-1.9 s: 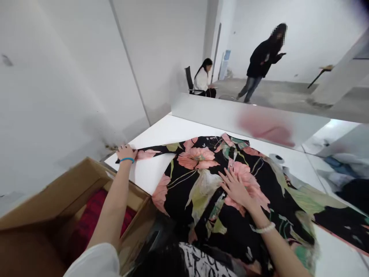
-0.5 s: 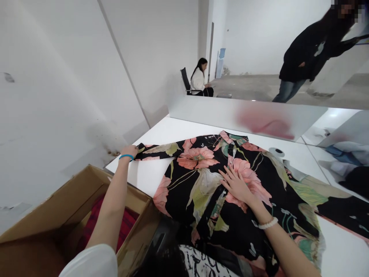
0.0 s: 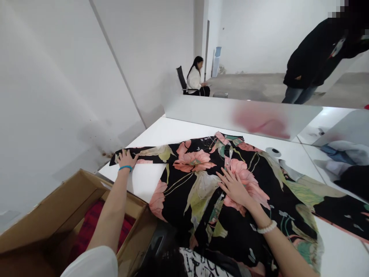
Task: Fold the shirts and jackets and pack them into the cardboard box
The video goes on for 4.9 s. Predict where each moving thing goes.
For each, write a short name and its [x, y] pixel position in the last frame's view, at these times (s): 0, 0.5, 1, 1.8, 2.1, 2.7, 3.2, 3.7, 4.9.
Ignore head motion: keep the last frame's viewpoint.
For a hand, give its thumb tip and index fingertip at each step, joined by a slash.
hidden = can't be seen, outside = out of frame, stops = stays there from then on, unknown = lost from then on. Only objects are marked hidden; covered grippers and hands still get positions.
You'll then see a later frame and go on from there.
black floral shirt: [222, 192] [221, 189] [220, 186] [220, 185] [220, 181] [221, 183] [221, 186] [220, 185] [211, 182]
right hand: [219, 184]/[216, 173] [217, 183]/[215, 172] [221, 152]/[222, 146] [220, 145]/[224, 140] [220, 145]/[223, 140] unknown

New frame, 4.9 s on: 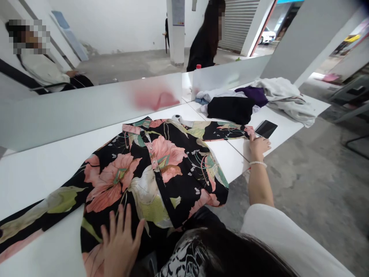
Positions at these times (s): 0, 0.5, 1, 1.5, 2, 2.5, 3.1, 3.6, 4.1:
black floral shirt: [155, 175] [156, 171] [155, 179] [157, 176] [158, 172] [158, 174] [161, 182] [160, 181] hidden
left hand: [136, 226]/[139, 208] [173, 209]/[164, 191] [174, 210]/[166, 191] [141, 181]/[142, 178] [149, 156]/[146, 161] [141, 157]/[139, 161] outside outside unknown
right hand: [251, 135]/[258, 137] [255, 108]/[256, 106] [170, 117]/[171, 107] [183, 152]/[179, 151] [190, 149]/[187, 146] [191, 145]/[192, 145] [138, 167]/[132, 163] [139, 173]/[133, 165] [144, 144]/[140, 141]

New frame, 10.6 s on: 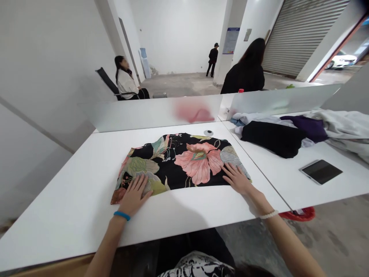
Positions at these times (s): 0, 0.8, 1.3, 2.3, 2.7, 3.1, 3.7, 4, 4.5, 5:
black floral shirt: [178, 163] [178, 164] [176, 166] [185, 188] [189, 187] [188, 187] [189, 187] [189, 185] [158, 188] [151, 193]
left hand: [153, 192]/[150, 177] [171, 182]/[177, 169] [146, 191]/[155, 178] [153, 181]/[151, 171] [136, 177]/[130, 170] [185, 162]/[183, 154] [169, 161]/[171, 153] [105, 198]/[115, 185] [97, 214]/[113, 199] [112, 203]/[120, 196]
right hand: [222, 177]/[219, 166] [191, 185]/[187, 172] [243, 178]/[234, 168] [279, 211]/[269, 220] [270, 204]/[269, 208] [263, 199]/[260, 196] [263, 191]/[257, 186] [252, 170]/[246, 165] [108, 216]/[109, 198] [158, 212]/[154, 201]

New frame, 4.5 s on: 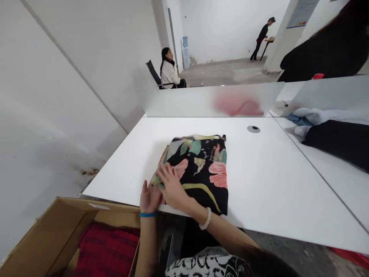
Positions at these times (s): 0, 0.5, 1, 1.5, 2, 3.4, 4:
left hand: [147, 179]/[157, 171] [158, 174]/[162, 170] [168, 160]/[167, 157] [191, 163]/[191, 154] [196, 167]/[196, 156] [173, 158]/[160, 151] [180, 157]/[178, 152]
right hand: [157, 183]/[157, 169] [196, 193]/[192, 182] [211, 214]/[205, 192] [216, 210]/[201, 197] [215, 210]/[200, 198] [246, 206]/[236, 196] [214, 191]/[214, 180]

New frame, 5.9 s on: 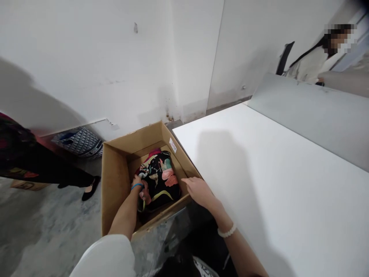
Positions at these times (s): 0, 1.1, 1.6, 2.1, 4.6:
right hand: [188, 185]/[182, 181] [183, 185]/[182, 184] [225, 236]/[219, 217] unknown

